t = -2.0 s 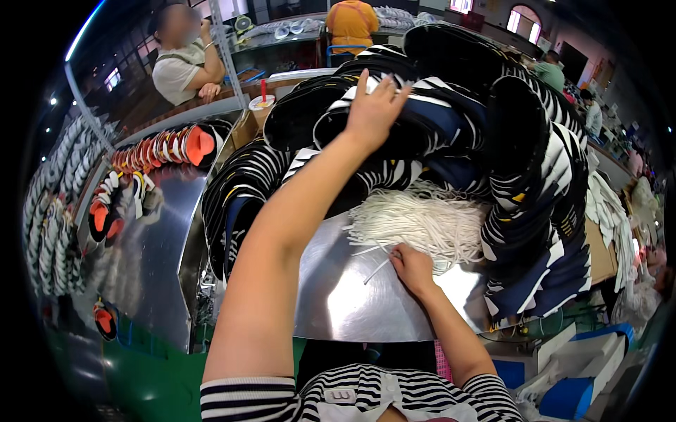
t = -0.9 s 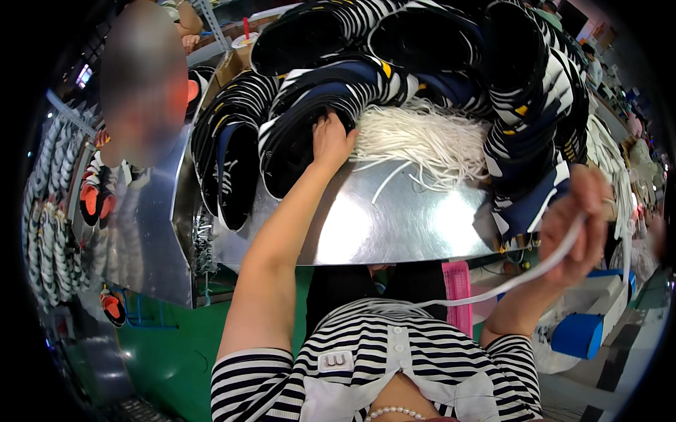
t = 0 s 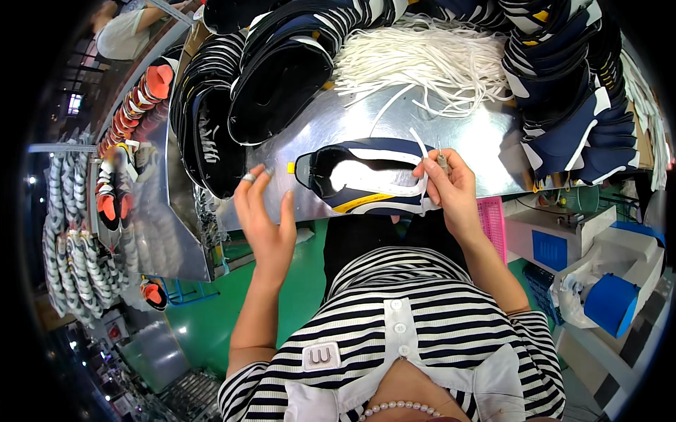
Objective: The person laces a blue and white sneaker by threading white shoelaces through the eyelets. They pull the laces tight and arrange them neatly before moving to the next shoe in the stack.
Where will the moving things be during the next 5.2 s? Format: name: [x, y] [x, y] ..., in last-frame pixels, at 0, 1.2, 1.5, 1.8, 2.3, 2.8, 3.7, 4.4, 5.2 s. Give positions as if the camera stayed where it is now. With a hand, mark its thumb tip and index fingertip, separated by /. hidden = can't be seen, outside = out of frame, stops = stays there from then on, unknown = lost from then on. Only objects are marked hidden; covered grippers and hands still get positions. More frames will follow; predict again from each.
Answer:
navy and white sneaker upper: [368, 177] [381, 145] [377, 150] [372, 167] [357, 171] [359, 143] [373, 152] [380, 150] [389, 148]
white shoelace: [424, 169] [420, 166] [407, 179] [413, 181] [401, 184] [411, 174] [423, 189] [412, 141] [406, 149]
small metal lacing awl: [441, 161] [441, 171] [435, 166] [427, 163] [444, 140] [458, 119] [446, 160] hidden hidden
left hand: [292, 194]/[280, 174] [411, 145]/[414, 152] [407, 156]/[409, 152] [409, 166]/[408, 152] [390, 167]/[392, 156] [385, 187]/[376, 164] [385, 171]/[376, 154] [398, 145]/[381, 150] [398, 166]/[398, 151]
right hand: [426, 162]/[423, 161] [420, 169]/[421, 170] [433, 166]/[433, 161] [429, 164]/[431, 156] [405, 160]/[412, 152] [437, 122]/[441, 114] [423, 167]/[422, 159] [424, 142]/[426, 142] [402, 160]/[411, 155]

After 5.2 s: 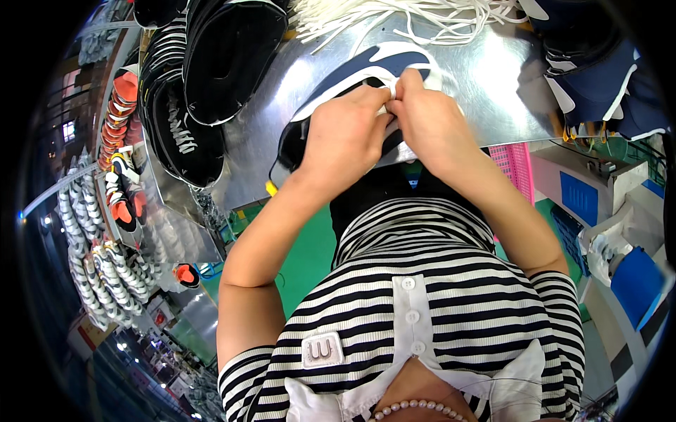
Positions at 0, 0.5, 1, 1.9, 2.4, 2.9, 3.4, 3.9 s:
navy and white sneaker upper: [359, 100] [297, 137] [285, 155] [351, 119] [364, 98] [372, 98] [365, 108] [369, 113]
white shoelace: [394, 93] [411, 160] [396, 153] [263, 122] [430, 149] [413, 134] [411, 153] [413, 150]
small metal lacing awl: hidden [464, 74] [459, 92] [487, 99] [515, 84] [454, 91] [421, 112] [426, 115]
left hand: [385, 115]/[383, 96] [384, 154]/[381, 129] [372, 134]/[370, 133] [184, 147]/[178, 144] [436, 257]/[433, 261] [357, 111]/[343, 89] [392, 114]/[390, 109] [393, 122]/[389, 113]
right hand: [391, 106]/[403, 99] [432, 91]/[447, 70] [421, 96]/[447, 78] [462, 95]/[475, 88] [490, 70]/[497, 70] [429, 93]/[425, 78] [402, 119]/[417, 77] [423, 118]/[429, 114]

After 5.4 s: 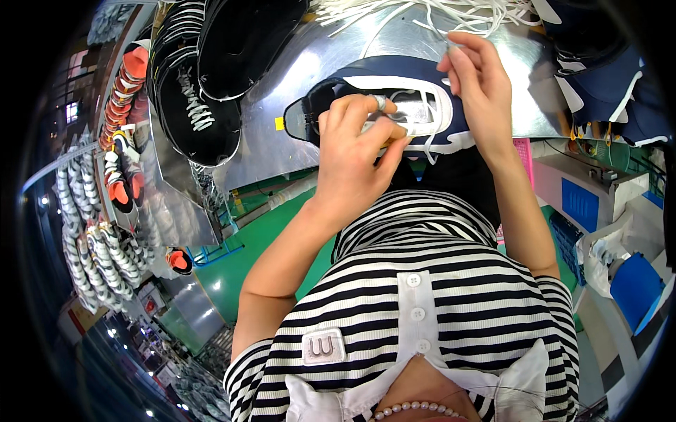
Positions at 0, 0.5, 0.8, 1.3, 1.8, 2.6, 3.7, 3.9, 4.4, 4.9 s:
navy and white sneaker upper: [380, 109] [381, 103] [383, 104] [373, 107] [366, 109] [374, 116] [405, 100] [413, 80] [415, 66] [391, 57]
white shoelace: [427, 121] [422, 116] [413, 120] [415, 152] [417, 139] [418, 151] [441, 117] [451, 101] [463, 101] [452, 95]
small metal lacing awl: [450, 47] [439, 135] [427, 118] [414, 123] [427, 92] [419, 116] [478, 153] [483, 128] [481, 185] [472, 181]
left hand: [401, 141]/[394, 134] [400, 134]/[387, 124] [407, 146]/[398, 134] [407, 154]/[393, 146] [407, 129]/[367, 82] [389, 120]/[371, 98] [424, 138]/[415, 120] [436, 132]/[428, 118] [432, 123]/[424, 103] [417, 111]/[413, 91]
right hand: [452, 55]/[447, 41] [431, 142]/[437, 125] [412, 130]/[423, 120] [411, 132]/[403, 119] [402, 95]/[397, 76] [421, 120]/[429, 111] [452, 146]/[460, 144] [456, 121]/[460, 116] [455, 192]/[454, 179] [455, 177]/[447, 167]

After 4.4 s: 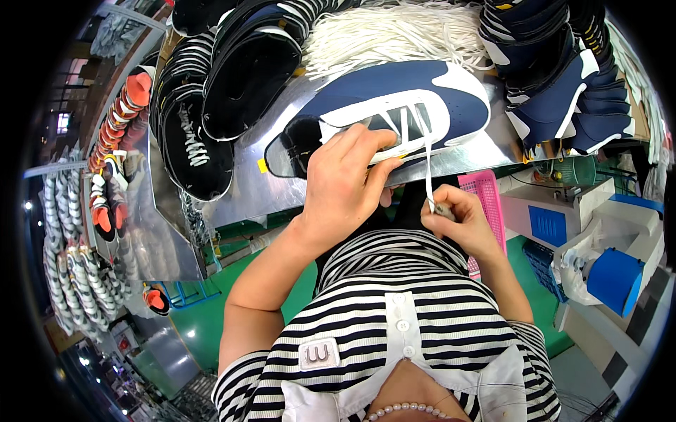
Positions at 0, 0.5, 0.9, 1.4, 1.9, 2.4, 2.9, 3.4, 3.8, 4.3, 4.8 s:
navy and white sneaker upper: [380, 116] [366, 109] [371, 139] [370, 138] [373, 139] [376, 138] [379, 141] [377, 139] [367, 136] [348, 133] [354, 142]
white shoelace: [423, 142] [414, 138] [406, 140] [407, 135] [412, 133] [407, 137] [406, 134] [403, 135] [393, 144] [380, 153] [393, 169]
small metal lacing awl: [443, 211] [435, 209] [447, 135] [436, 119] [443, 118] [441, 174] [423, 166] [424, 166] [435, 172] [413, 152] [390, 133]
left hand: [396, 161]/[389, 145] [384, 152]/[380, 136] [385, 160]/[387, 134] [392, 161]/[381, 145] [402, 163]/[386, 149] [402, 163]/[387, 153] [405, 164]/[390, 158] [403, 167]/[389, 158] [383, 165]/[375, 157] [363, 167]/[361, 163] [372, 166]/[369, 161]
right hand: [420, 219]/[419, 209] [420, 208]/[412, 199] [427, 135]/[423, 128] [415, 115]/[418, 103] [423, 116]/[428, 102] [428, 169]/[432, 168] [423, 167]/[429, 167] [423, 167]/[429, 169] [429, 174]/[434, 167] [401, 160]/[387, 140] [383, 148]/[382, 135]

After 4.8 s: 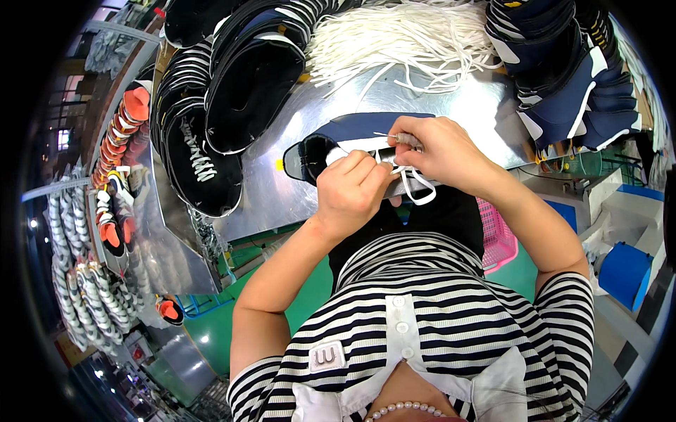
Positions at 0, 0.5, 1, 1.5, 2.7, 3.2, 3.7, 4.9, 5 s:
navy and white sneaker upper: [370, 151] [379, 150] [361, 158] [363, 158] [382, 154] [382, 156] [389, 146] [384, 152] [383, 152]
white shoelace: [410, 177] [410, 160] [396, 162] [400, 167] [412, 158] [411, 155] [407, 147] stops
small metal lacing awl: [406, 140] [482, 96] [411, 130] [425, 149] [444, 136] [438, 168] [443, 194] [428, 151] [431, 163]
left hand: [389, 175]/[387, 170] [397, 182]/[395, 166] [388, 152]/[369, 135] [390, 158]/[376, 141] [395, 167]/[385, 136] [396, 144]/[388, 131] [384, 157]/[365, 123] [400, 172]/[383, 158] [397, 171]/[381, 159]
right hand: [399, 156]/[398, 142] [456, 99]/[457, 87] [388, 138]/[391, 126] [413, 156]/[420, 149] [427, 135]/[430, 122] [416, 176]/[409, 168] [418, 200]/[414, 187] [409, 150]/[412, 144] [414, 165]/[420, 155]

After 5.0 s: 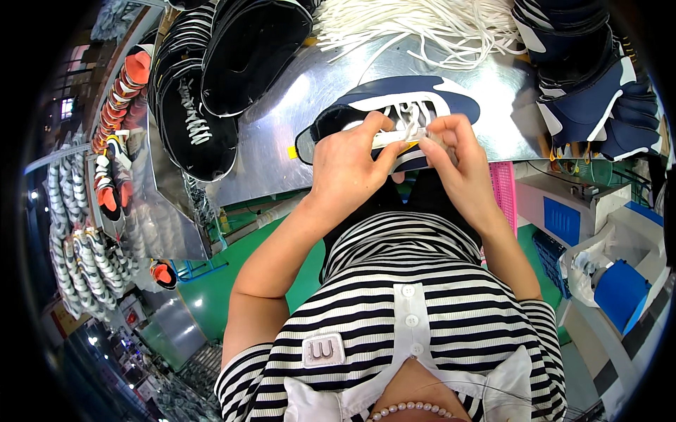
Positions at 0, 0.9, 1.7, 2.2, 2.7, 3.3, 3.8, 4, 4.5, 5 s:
navy and white sneaker upper: [388, 123] [392, 141] [423, 117] [195, 153] [189, 139] [184, 134] [178, 136] stops
white shoelace: [409, 120] [424, 145] [441, 124] hidden hidden [172, 136] stops
navy and white sneaker upper: [256, 59] [256, 59] [256, 59] [256, 59] [265, 104] [273, 82] [251, 122] [251, 122] [252, 151] [341, 114]
white shoelace: hidden hidden hidden [371, 59] [371, 59] [373, 64] [375, 68] [372, 82] [535, 79] [482, 194]
small metal lacing awl: [439, 141] [455, 107] hidden hidden hidden hidden [402, 62] [386, 77] hidden hidden
left hand: [401, 146]/[385, 130] [412, 174]/[408, 159] [356, 128]/[327, 95] [205, 149]/[197, 131] [204, 123]/[195, 102] [199, 120]/[194, 101] [220, 137]/[199, 124] [227, 157]/[199, 149] [236, 184]/[220, 169] [346, 131]/[332, 112]
right hand: [420, 141]/[428, 131] [440, 108]/[446, 95] [481, 113]/[448, 101] [412, 120]/[417, 117] [324, 149]/[290, 130] [373, 71]/[362, 69] [403, 68]/[388, 54] [393, 79]/[384, 69] unknown

